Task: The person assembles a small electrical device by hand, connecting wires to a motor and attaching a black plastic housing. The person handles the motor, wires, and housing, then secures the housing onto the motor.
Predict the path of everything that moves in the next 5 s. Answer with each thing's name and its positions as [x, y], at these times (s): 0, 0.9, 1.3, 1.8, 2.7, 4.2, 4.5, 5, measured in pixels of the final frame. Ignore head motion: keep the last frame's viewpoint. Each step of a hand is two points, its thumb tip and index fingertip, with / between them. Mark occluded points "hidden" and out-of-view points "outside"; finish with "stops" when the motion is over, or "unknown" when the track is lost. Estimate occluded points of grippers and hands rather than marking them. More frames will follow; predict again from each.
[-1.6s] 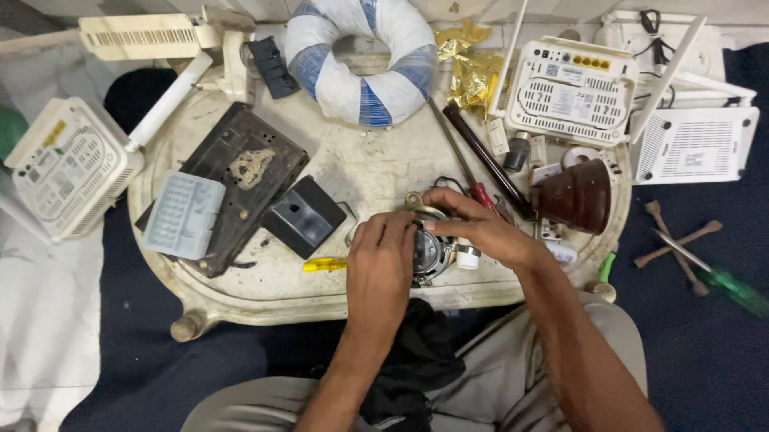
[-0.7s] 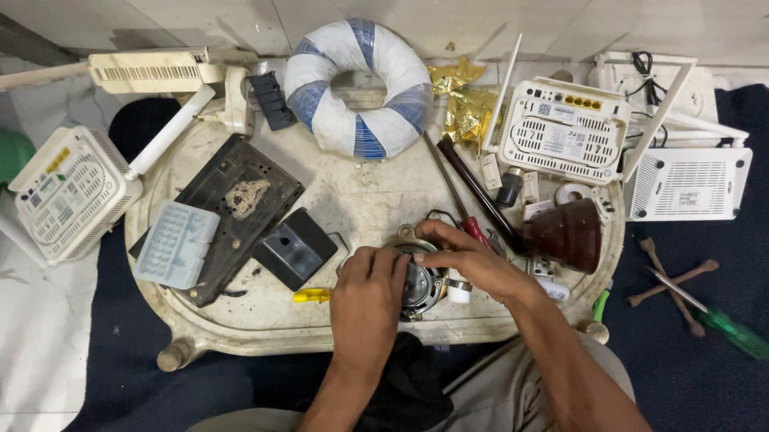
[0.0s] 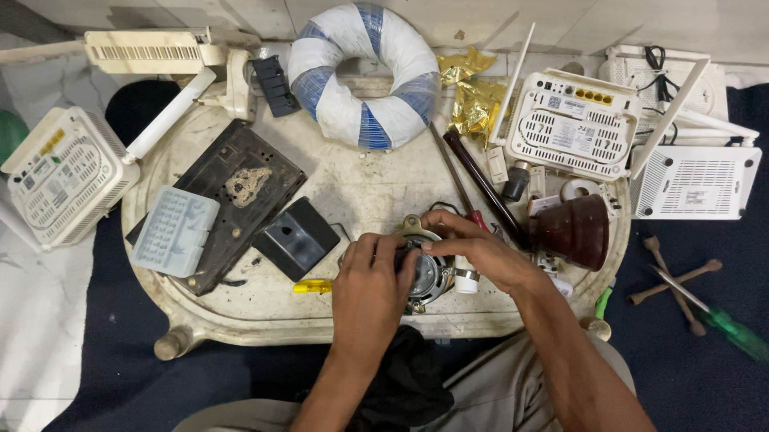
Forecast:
left hand: [414, 253]/[400, 240] [408, 252]/[407, 237] [404, 257]/[401, 235] [404, 264]/[406, 236] [406, 258]/[400, 251] [402, 264]/[408, 233] [411, 252]/[402, 235] [401, 266]/[404, 239]

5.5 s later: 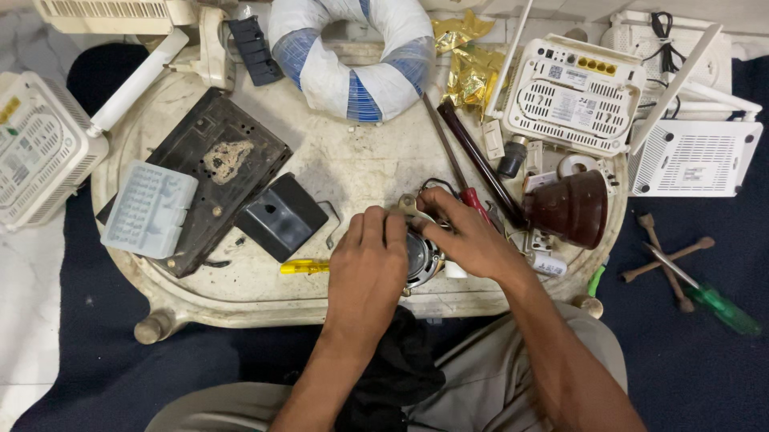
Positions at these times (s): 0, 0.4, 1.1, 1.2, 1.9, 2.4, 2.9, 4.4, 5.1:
left hand: [393, 243]/[396, 212] [397, 240]/[398, 216] [406, 230]/[394, 215] [407, 230]/[395, 214] [403, 232]/[387, 226] [403, 231]/[389, 227] [401, 236]/[396, 221] [396, 235]/[389, 225] [397, 235]/[389, 230]

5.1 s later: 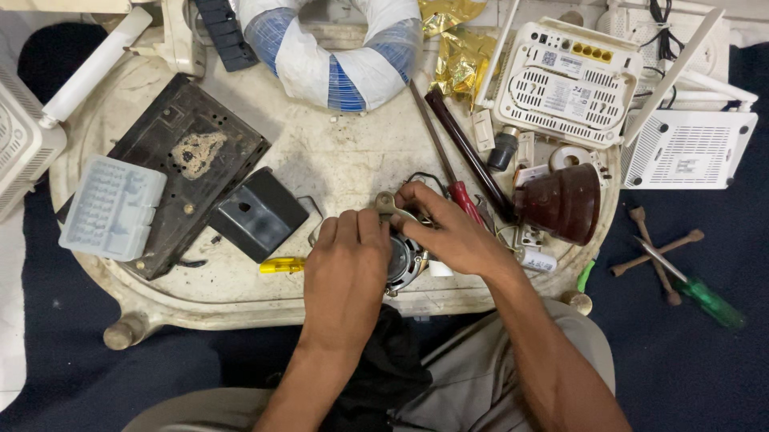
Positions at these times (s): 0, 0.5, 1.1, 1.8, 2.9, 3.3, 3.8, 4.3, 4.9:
left hand: [381, 232]/[372, 228] [382, 227]/[371, 228] [381, 232]/[368, 229] [368, 240]/[374, 224] [414, 269]/[406, 253] [412, 267]/[402, 250] [410, 265]/[404, 248] [414, 266]/[408, 250] [403, 276]/[410, 248]
right hand: [397, 222]/[397, 209] [397, 224]/[397, 210] [398, 223]/[398, 209] [398, 225]/[396, 211] [402, 221]/[396, 211] [405, 233]/[397, 208] [408, 227]/[400, 208] [404, 201]/[399, 206] [422, 184]/[398, 210]

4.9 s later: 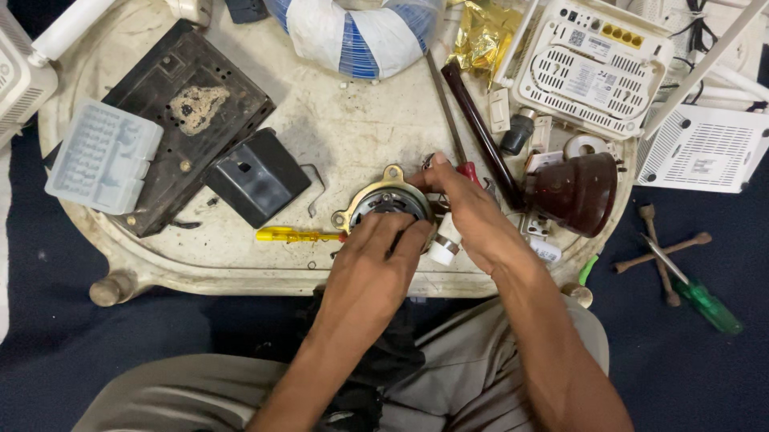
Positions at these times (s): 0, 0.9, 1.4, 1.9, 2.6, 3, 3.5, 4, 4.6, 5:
right hand: [440, 159]/[409, 186] [436, 158]/[405, 187] [447, 153]/[400, 179] [451, 154]/[399, 174] [459, 149]/[395, 172] [467, 145]/[395, 168] stops

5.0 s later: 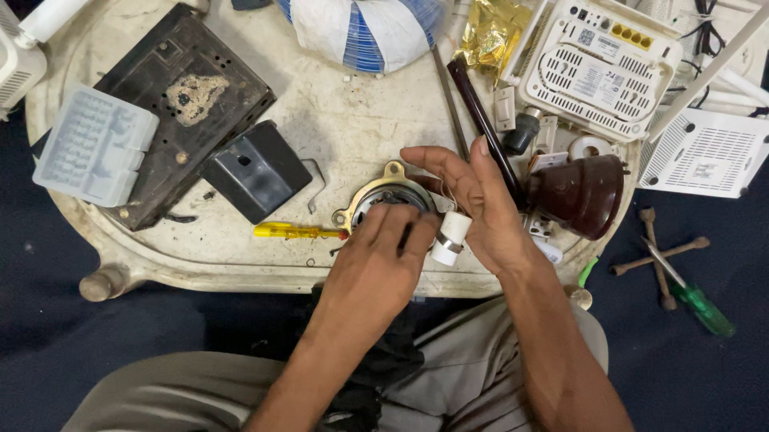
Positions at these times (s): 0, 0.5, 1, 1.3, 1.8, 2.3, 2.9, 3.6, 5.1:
left hand: [416, 254]/[426, 221] [416, 250]/[420, 225] [418, 252]/[424, 220] [419, 250]/[424, 220] [416, 249]/[420, 217] [414, 252]/[421, 217] [417, 249]/[422, 218] [414, 251]/[423, 226] [420, 252]/[423, 238]
right hand: [485, 139]/[403, 159] [481, 143]/[402, 161] [478, 142]/[401, 161] [477, 140]/[401, 160] [475, 142]/[398, 162] stops

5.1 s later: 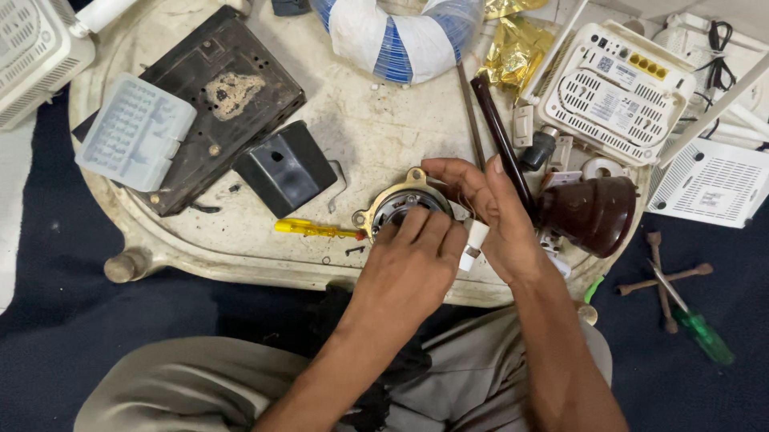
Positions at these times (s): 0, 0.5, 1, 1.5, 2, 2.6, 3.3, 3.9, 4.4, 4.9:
left hand: [442, 256]/[445, 243] [437, 252]/[437, 238] [447, 249]/[444, 236] [446, 241]/[443, 223] [440, 240]/[440, 225] [443, 239]/[444, 218] [442, 236]/[441, 216] [436, 239]/[435, 215] [441, 230]/[440, 207] [450, 242]/[452, 228]

